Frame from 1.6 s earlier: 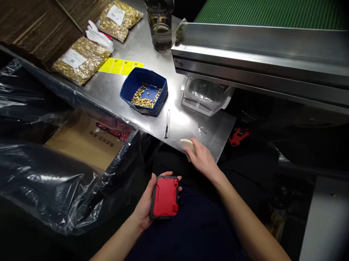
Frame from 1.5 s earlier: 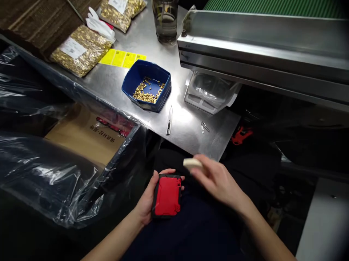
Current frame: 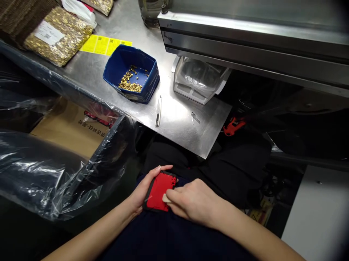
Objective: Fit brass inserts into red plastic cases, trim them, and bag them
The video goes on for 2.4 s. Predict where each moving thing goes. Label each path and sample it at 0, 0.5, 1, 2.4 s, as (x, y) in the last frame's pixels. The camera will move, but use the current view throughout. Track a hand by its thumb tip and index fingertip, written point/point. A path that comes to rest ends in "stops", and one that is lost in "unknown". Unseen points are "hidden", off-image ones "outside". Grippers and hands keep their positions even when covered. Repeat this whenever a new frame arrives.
red and black plastic case: (160, 191) (159, 188) hidden (178, 177)
beige semicircular sponge pad: (167, 198) (168, 189) (211, 120) (215, 119)
orange air blow gun: (234, 127) (234, 127) (234, 127) (218, 169)
right hand: (168, 197)/(174, 196) (166, 190)/(172, 188) (212, 117)/(214, 114) (218, 179)/(225, 177)

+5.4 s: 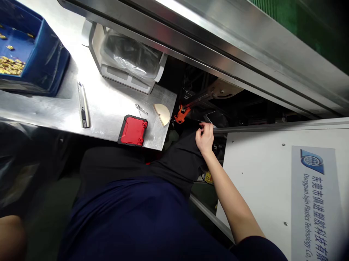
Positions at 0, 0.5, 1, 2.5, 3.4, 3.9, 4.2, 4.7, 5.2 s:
small clear plastic bag: hidden hidden hidden hidden hidden (161, 114) (167, 136) (162, 155) (121, 189)
right hand: (202, 131)/(200, 124) (203, 130)/(201, 126) (203, 130)/(201, 126) (200, 129)/(198, 128) (198, 127)/(196, 126) (162, 127)/(163, 113) (177, 133)/(170, 139) (170, 159)/(169, 158) (137, 150)/(132, 153)

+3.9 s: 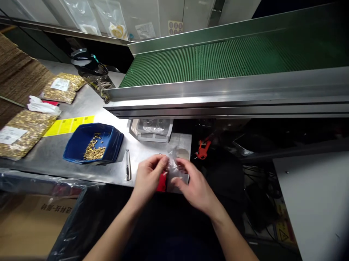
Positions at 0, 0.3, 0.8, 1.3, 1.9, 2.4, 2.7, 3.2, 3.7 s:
red and black plastic case: (161, 182) (161, 182) (161, 182) (161, 182) (160, 236) (179, 216) (180, 210) (191, 189) (180, 185)
small clear plastic bag: (173, 167) (183, 184) (184, 204) (152, 242) (159, 215) (172, 199) (176, 204) (189, 185) (180, 183)
left hand: (169, 159)/(170, 163) (179, 169)/(176, 181) (172, 198)/(172, 200) (137, 253)/(134, 257) (148, 214)/(145, 231) (159, 219)/(164, 216) (175, 225)/(184, 219) (179, 205)/(185, 204) (169, 183)/(171, 185)
right hand: (175, 179)/(175, 165) (193, 180)/(189, 185) (195, 207)/(193, 207) (162, 199)/(161, 200) (173, 248)/(171, 244) (183, 233)/(185, 232) (185, 224)/(183, 220) (197, 197)/(191, 193) (189, 186)/(194, 181)

